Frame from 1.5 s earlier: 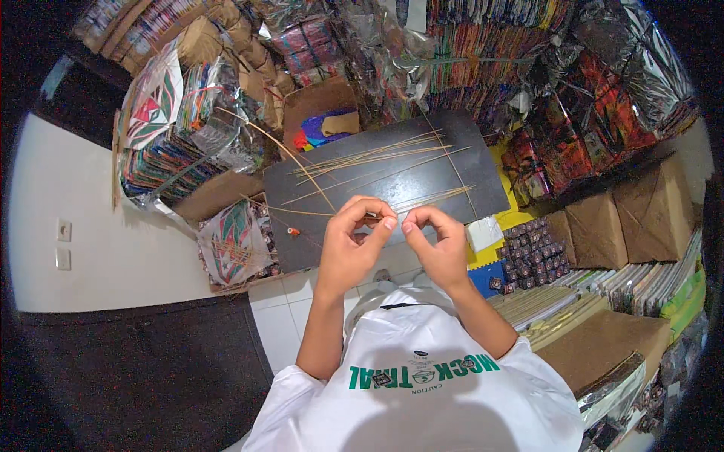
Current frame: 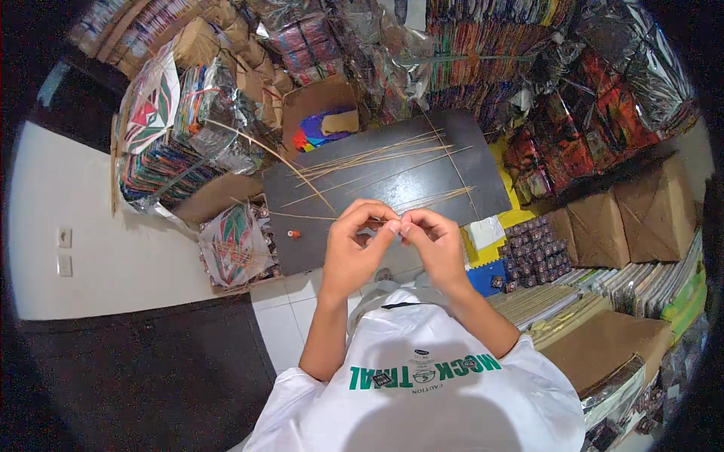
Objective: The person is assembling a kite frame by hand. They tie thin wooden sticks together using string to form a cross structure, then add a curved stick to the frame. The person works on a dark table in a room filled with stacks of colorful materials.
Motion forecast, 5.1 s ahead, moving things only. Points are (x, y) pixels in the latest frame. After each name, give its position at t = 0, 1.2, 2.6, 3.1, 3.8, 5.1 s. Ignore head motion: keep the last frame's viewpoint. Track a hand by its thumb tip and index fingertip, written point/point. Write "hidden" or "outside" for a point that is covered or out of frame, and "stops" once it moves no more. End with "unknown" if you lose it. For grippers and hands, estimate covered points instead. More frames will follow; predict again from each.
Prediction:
crossed bamboo kite frame: (340, 219) (339, 227) (342, 227) (342, 228) (346, 233) (343, 225)
left hand: (396, 224)/(395, 220) (398, 230)/(396, 225) (399, 245)/(401, 236) (399, 245)/(401, 236) (402, 248)/(402, 241) (398, 236)/(399, 217)
right hand: (402, 223)/(399, 227) (403, 230)/(408, 228) (406, 244)/(404, 245) (406, 244)/(404, 244) (409, 244)/(409, 246) (407, 235)/(409, 231)

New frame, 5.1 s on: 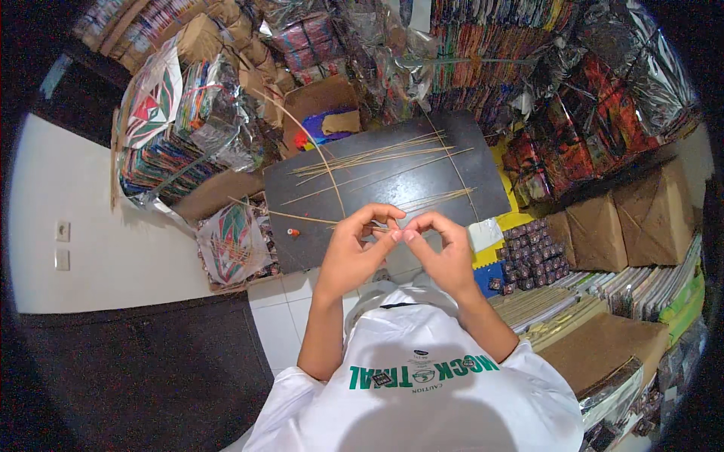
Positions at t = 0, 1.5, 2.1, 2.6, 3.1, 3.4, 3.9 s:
crossed bamboo kite frame: (345, 223) (221, 192) (233, 220) (315, 211) (313, 207) (311, 209) (334, 211)
left hand: (401, 234)/(402, 215) (215, 188)/(221, 182) (232, 216)/(235, 212) (313, 210)/(317, 207) (312, 208)/(320, 209) (311, 210)/(318, 212) (335, 211)/(339, 213)
right hand: (409, 233)/(411, 229) (377, 228)/(357, 253) (402, 203)/(393, 216) (343, 212)/(344, 229) (346, 178)/(337, 207) (375, 153)/(350, 188) (403, 151)/(376, 183)

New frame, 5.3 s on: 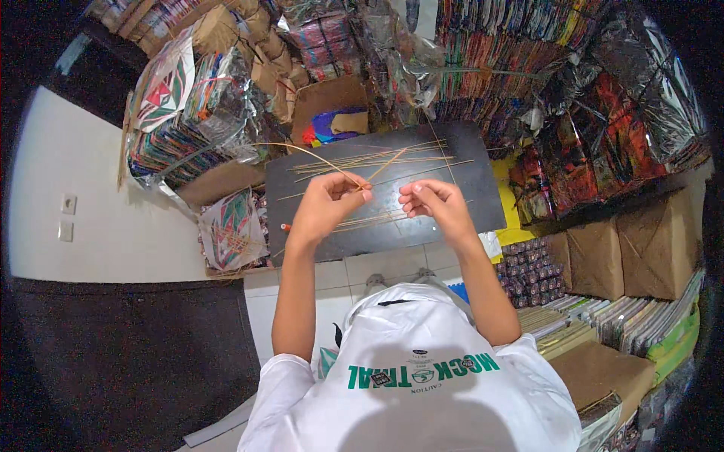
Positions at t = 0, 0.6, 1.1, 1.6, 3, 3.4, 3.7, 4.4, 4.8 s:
crossed bamboo kite frame: (363, 186) (346, 175) (352, 178) (329, 181) (326, 182) (335, 179) (326, 184) (317, 184) (316, 184)
left hand: (369, 195)/(368, 189) (354, 183)/(351, 177) (358, 183)/(357, 179) (337, 187)/(335, 183) (334, 186)/(334, 192) (344, 183)/(343, 189) (336, 187)/(336, 192) (326, 186)/(324, 194) (324, 187)/(323, 194)
right hand: (415, 186)/(401, 192) (391, 220)/(383, 211) (354, 231)/(362, 191) (374, 233)/(365, 206) (438, 208)/(442, 186) (391, 228)/(373, 237) (388, 237)/(378, 245) (392, 254)/(392, 254) (392, 245)/(393, 244)

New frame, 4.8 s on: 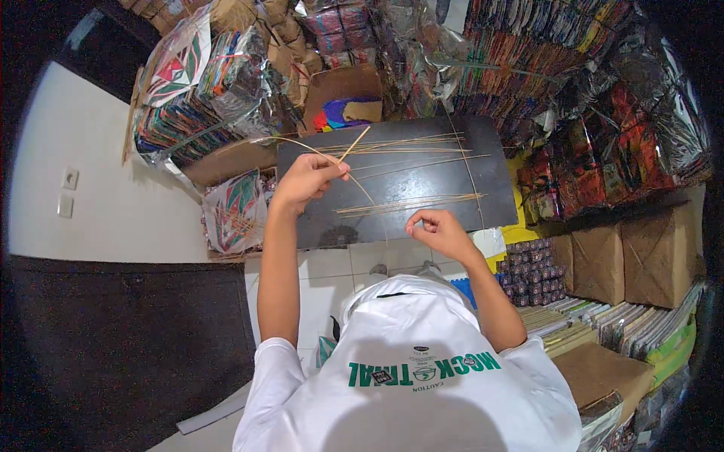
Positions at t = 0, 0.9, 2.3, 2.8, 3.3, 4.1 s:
crossed bamboo kite frame: (338, 164) (343, 165) (338, 169) (354, 190) (366, 202) (364, 205)
left hand: (347, 167)/(344, 174) (351, 170)/(350, 176) (346, 174)/(344, 180) (362, 195)/(360, 197) (374, 211)/(371, 211) (372, 216)/(370, 217)
right hand: (411, 232)/(412, 230) (410, 237)/(409, 234) (408, 243)/(409, 240) (418, 215)/(419, 211) (422, 197)/(427, 192) (424, 196)/(426, 192)

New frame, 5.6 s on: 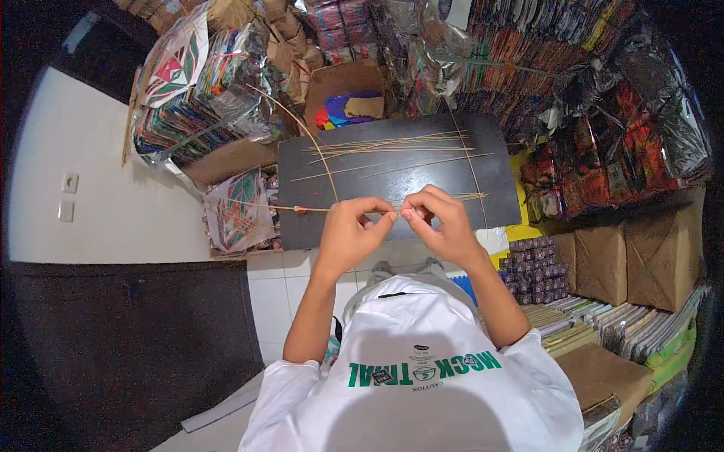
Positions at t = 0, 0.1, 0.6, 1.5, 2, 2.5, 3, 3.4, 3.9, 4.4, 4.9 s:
crossed bamboo kite frame: (339, 210) (339, 210) (341, 210) (366, 217) (367, 218) (365, 219) (368, 220) (368, 221) (358, 217) (343, 213) (342, 213)
left hand: (393, 217)/(391, 214) (393, 217)/(391, 215) (393, 225)/(390, 222) (396, 262)/(395, 261) (392, 261)/(393, 260) (395, 260)/(395, 259) (394, 264)/(394, 262) (393, 264)/(395, 263) (383, 257)/(385, 255) (385, 245)/(384, 244) (386, 239)/(385, 238)
right hand: (407, 215)/(407, 210) (406, 215)/(407, 209) (406, 217)/(405, 210) (403, 217)/(391, 207) (412, 233)/(401, 220) (402, 238)/(403, 224) (413, 239)/(401, 229) (406, 243)/(398, 240) (399, 238)/(397, 234) (410, 231)/(403, 228) (414, 229)/(405, 227)

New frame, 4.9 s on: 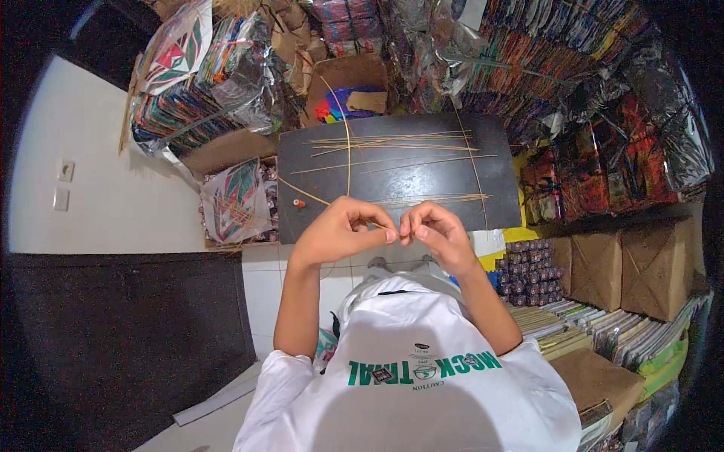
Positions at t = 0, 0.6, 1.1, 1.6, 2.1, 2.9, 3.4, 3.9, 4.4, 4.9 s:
left hand: (391, 239)/(390, 237) (390, 236)/(391, 235) (392, 217)/(393, 216) (395, 221)/(396, 219) (394, 216)/(392, 214) (398, 230)/(397, 224) (392, 220)/(391, 217) (390, 218)/(388, 216) (396, 234)/(400, 222) (396, 218)/(397, 211)
right hand: (420, 230)/(411, 228) (418, 226)/(412, 227) (405, 225)/(404, 225) (408, 219)/(410, 216) (408, 224)/(410, 218) (412, 217)/(412, 211) (407, 221)/(409, 217) (404, 227)/(406, 223) (407, 222)/(409, 218) (407, 221)/(407, 216)

